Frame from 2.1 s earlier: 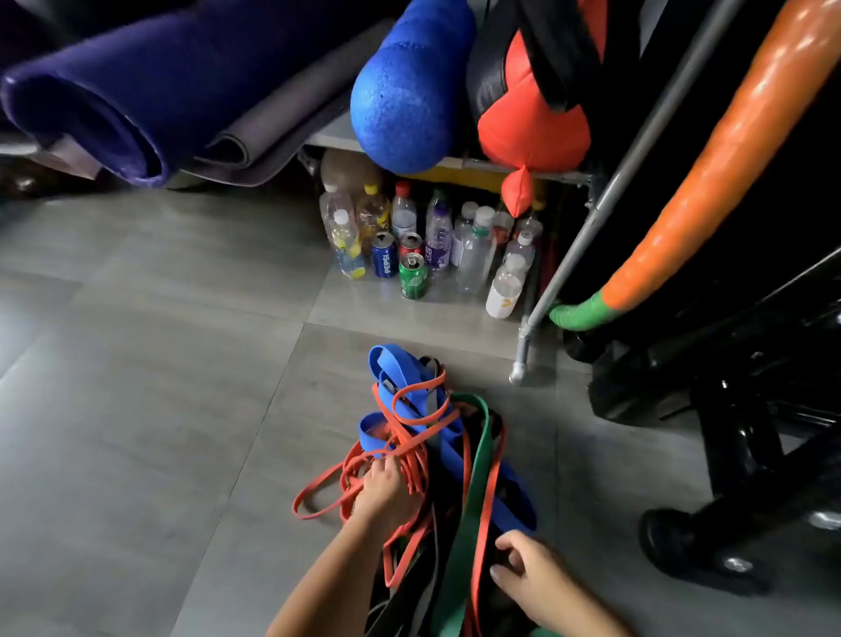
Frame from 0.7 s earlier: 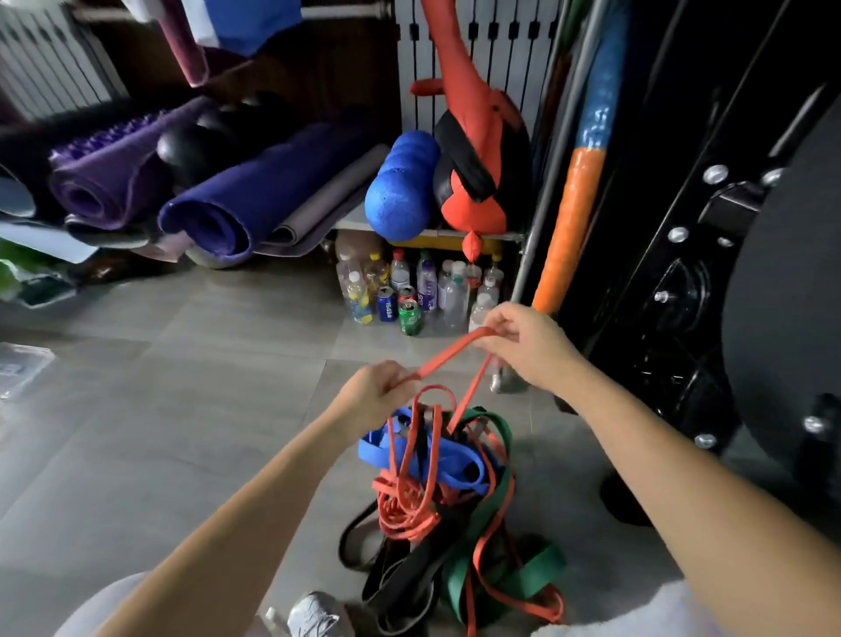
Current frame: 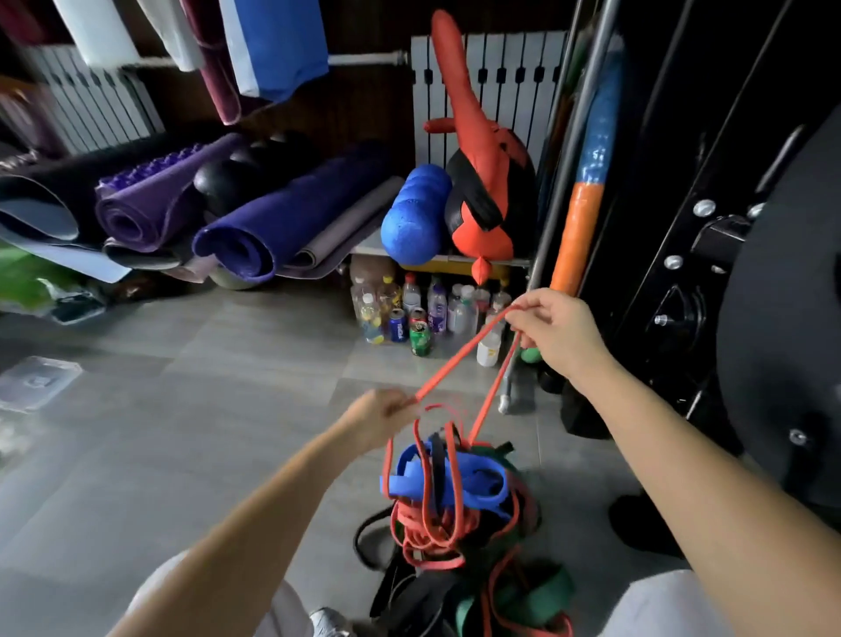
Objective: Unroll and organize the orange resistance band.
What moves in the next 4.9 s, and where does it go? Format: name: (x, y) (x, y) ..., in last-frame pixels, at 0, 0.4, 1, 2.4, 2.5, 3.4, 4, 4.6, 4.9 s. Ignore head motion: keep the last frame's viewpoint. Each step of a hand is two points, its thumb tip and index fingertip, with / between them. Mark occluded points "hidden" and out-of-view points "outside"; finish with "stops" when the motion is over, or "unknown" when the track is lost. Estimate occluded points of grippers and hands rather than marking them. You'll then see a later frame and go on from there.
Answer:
orange resistance band: (434, 499) (456, 503) (446, 485) (468, 417) (462, 409) (486, 379) (440, 432) (439, 386) (469, 378)
left hand: (417, 409)/(409, 419) (395, 281)/(391, 308) (413, 346)/(417, 356) (445, 426)/(434, 420) (461, 402)/(438, 379) (503, 426)/(491, 413) (453, 349)/(454, 387) (408, 353)/(405, 378) (411, 358)/(422, 425)
right hand: (511, 313)/(512, 309) (548, 228)/(551, 230) (504, 417)/(501, 414) (469, 384)/(465, 386) (463, 376)/(461, 377) (516, 293)/(504, 294) (424, 491)/(434, 449) (462, 394)/(463, 387) (459, 337)/(449, 323)

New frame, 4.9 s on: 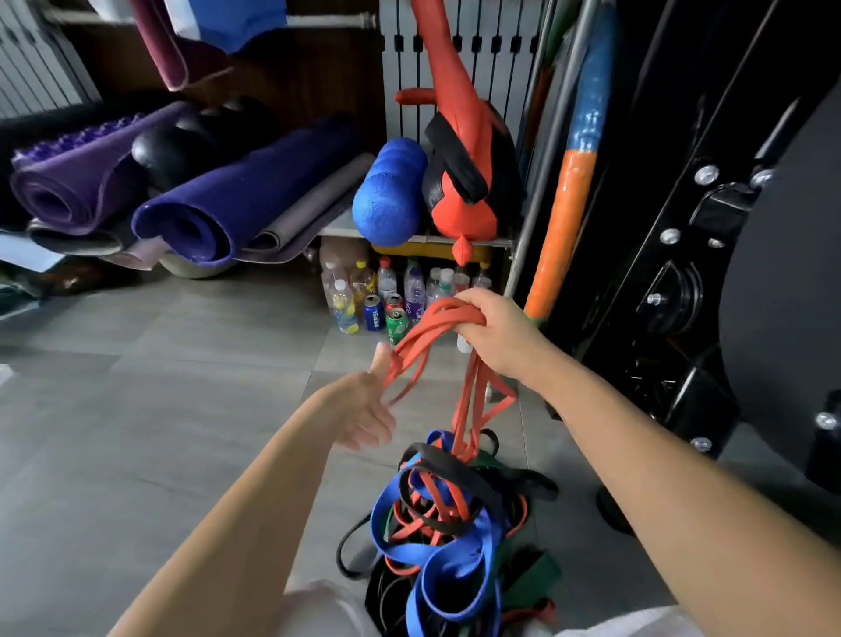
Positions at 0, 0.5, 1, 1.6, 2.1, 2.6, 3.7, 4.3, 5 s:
orange resistance band: (460, 368) (441, 381) (405, 382) (386, 365) (376, 383) (350, 383) (445, 325) (481, 351) (336, 325)
black resistance bands: (447, 493) (447, 493) (430, 455) (413, 470) (437, 524) stops
left hand: (392, 347)/(406, 422) (459, 366)/(462, 371) (406, 347)/(405, 351) (380, 332)/(379, 337) (362, 346)/(365, 351) (339, 348)/(341, 353) (458, 293)/(462, 281) (510, 322)/(511, 307) (351, 259)/(349, 253)
right hand: (447, 321)/(435, 305) (433, 305)/(426, 272) (437, 465)/(468, 425) (397, 470)/(415, 440) (427, 480)/(437, 469) (416, 458)/(421, 462) (480, 224)/(487, 253) (494, 287)/(475, 279) (425, 438)/(422, 453)

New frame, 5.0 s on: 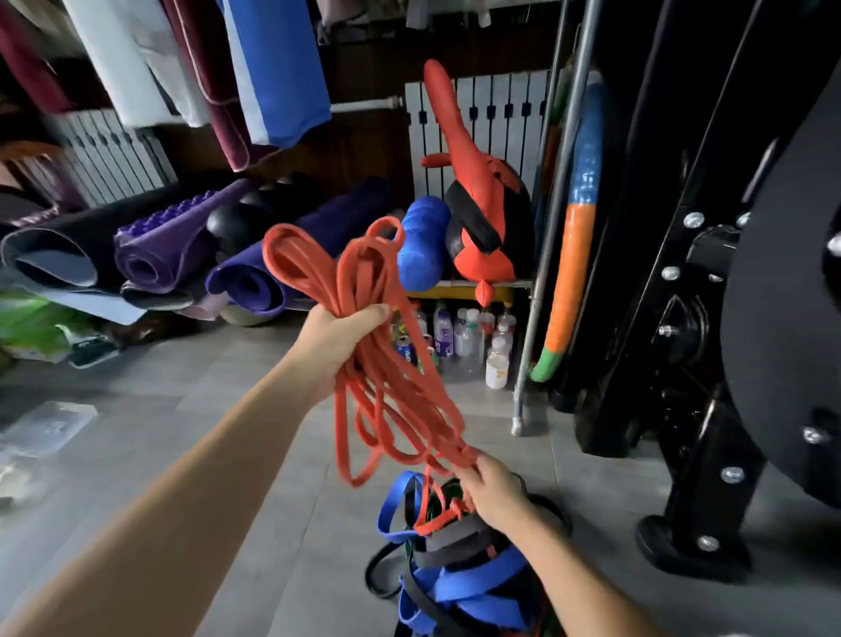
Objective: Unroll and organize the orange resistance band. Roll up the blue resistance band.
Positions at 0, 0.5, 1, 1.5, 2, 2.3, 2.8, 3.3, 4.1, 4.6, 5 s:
orange resistance band: (374, 361) (404, 383) (441, 370) (393, 337) (334, 338) (336, 331) (344, 361) (303, 475) (312, 534) (313, 506) (316, 519)
black resistance bands: (453, 552) (453, 552) (453, 552) (453, 552) (453, 552) (453, 552) (453, 552) (453, 552) (453, 552) (480, 550) (502, 562)
left hand: (385, 309)/(384, 304) (401, 360)/(399, 355) (471, 367)/(470, 353) (408, 309)/(404, 292) (349, 300)/(343, 287) (351, 296)/(344, 284) (352, 331)/(344, 321) (319, 446)/(317, 441) (323, 507)/(289, 498) (423, 445)/(423, 449) (456, 539)/(439, 504)
right hand: (452, 460)/(450, 474) (470, 339)/(455, 324) (451, 295)/(440, 297) (476, 312)/(469, 295) (476, 398)/(465, 413) (464, 291)/(459, 316) (472, 421)/(491, 445) (478, 460)/(489, 466) (466, 509)/(466, 506) (474, 450)/(476, 436) (481, 567)/(485, 542)

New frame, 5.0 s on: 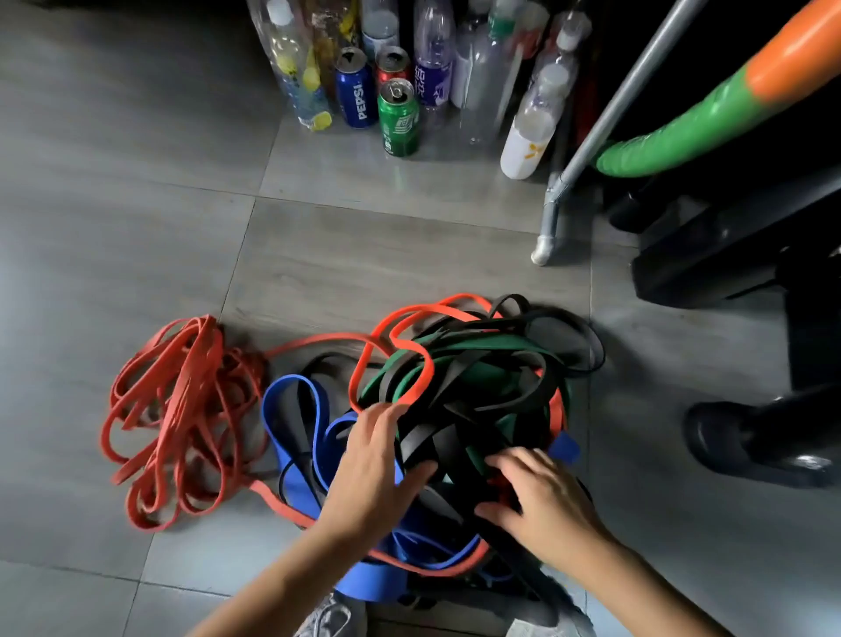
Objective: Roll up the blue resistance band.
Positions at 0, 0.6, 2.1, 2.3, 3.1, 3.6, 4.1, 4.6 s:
orange resistance band: (184, 414) (184, 414) (166, 482) (178, 460) (155, 480) (99, 526) (122, 506) (102, 535)
blue resistance band: (335, 479) (335, 479) (398, 503) (360, 513) (409, 473) (434, 446) (496, 369) (619, 327)
black resistance bands: (473, 433) (473, 433) (473, 433) (473, 433) (439, 459) (408, 400) (456, 408) (537, 448)
green resistance band: (473, 374) (473, 374) (473, 374) (473, 374) (473, 374) (473, 374) (505, 559) outside
left hand: (431, 467)/(405, 404) (359, 563)/(296, 487) outside outside outside/(330, 631) (440, 620)/(416, 539) (441, 566)/(417, 477) (400, 600)/(375, 530)
right hand: (471, 510)/(478, 456) (365, 559)/(360, 458) (442, 511)/(457, 428) (402, 615)/(379, 492) (457, 475)/(465, 409) (468, 403)/(486, 391) (529, 270)/(542, 259) (818, 197)/(704, 194)

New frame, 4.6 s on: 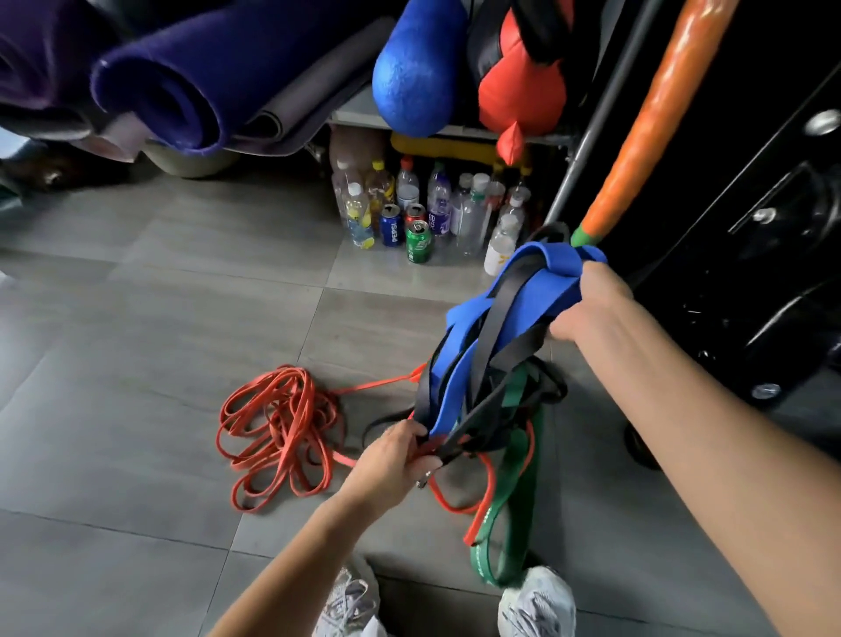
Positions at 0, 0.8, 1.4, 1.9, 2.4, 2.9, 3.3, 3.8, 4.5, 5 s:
orange resistance band: (284, 431) (285, 430) (341, 423) (305, 431) (314, 421) (341, 394) (352, 382) (338, 414) (315, 427) (339, 422)
blue resistance band: (513, 309) (625, 303) (561, 433) (561, 433) (561, 433) (561, 433) (561, 433) (544, 407) (543, 347) (543, 347)
black resistance bands: (493, 368) (514, 374) (489, 450) (489, 450) (489, 450) (489, 450) (470, 421) (491, 434) (474, 447) (512, 465)
green resistance band: (510, 493) (494, 527) (494, 527) (494, 527) (494, 527) (494, 527) (494, 527) (494, 527) (494, 527) (515, 453)
left hand: (434, 456)/(420, 431) (240, 315)/(249, 321) (395, 277)/(408, 297) (345, 257)/(362, 280) (361, 299)/(351, 302) (424, 348)/(426, 353) (375, 318)/(377, 329) (311, 362)/(316, 370) (381, 428)/(371, 398) (369, 399)/(371, 408)
right hand: (564, 266)/(544, 268) (721, 273)/(706, 287) (440, 394)/(449, 349) (412, 385)/(411, 388) (448, 175)/(443, 178) (438, 276)/(436, 280) (425, 431)/(418, 370) (521, 441)/(536, 426) (418, 440)/(422, 394) (565, 486)/(576, 473)

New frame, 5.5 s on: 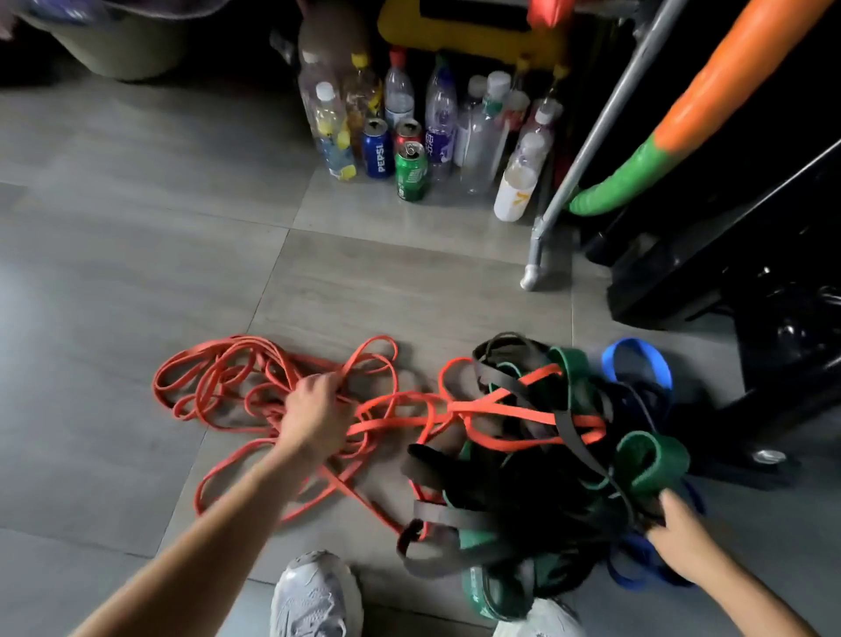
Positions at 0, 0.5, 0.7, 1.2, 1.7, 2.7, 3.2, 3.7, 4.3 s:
orange resistance band: (302, 407) (302, 418) (303, 415) (321, 392) (312, 396) (299, 398) (316, 398) (312, 387) (317, 421)
black resistance bands: (532, 486) (519, 463) (519, 475) (522, 463) (507, 480) (504, 450) (513, 465) (500, 459) (713, 451)
green resistance band: (591, 493) (541, 442) (541, 442) (546, 423) (519, 417) (519, 417) (519, 417) (519, 417) (518, 575)
left hand: (349, 402)/(340, 383) (450, 433)/(454, 387) (459, 433)/(451, 419) (310, 334)/(313, 343) (288, 314)/(299, 326) (391, 460)/(401, 420) (397, 456)/(387, 462) (373, 447)/(375, 441) (366, 442)/(360, 428)
right hand: (646, 532)/(643, 515) (592, 412)/(596, 369) (505, 434)/(505, 400) (546, 403)/(598, 374) (473, 437)/(494, 391) (433, 495)/(432, 464) (517, 441)/(527, 450) (440, 446)/(464, 441) (808, 351)/(826, 376)

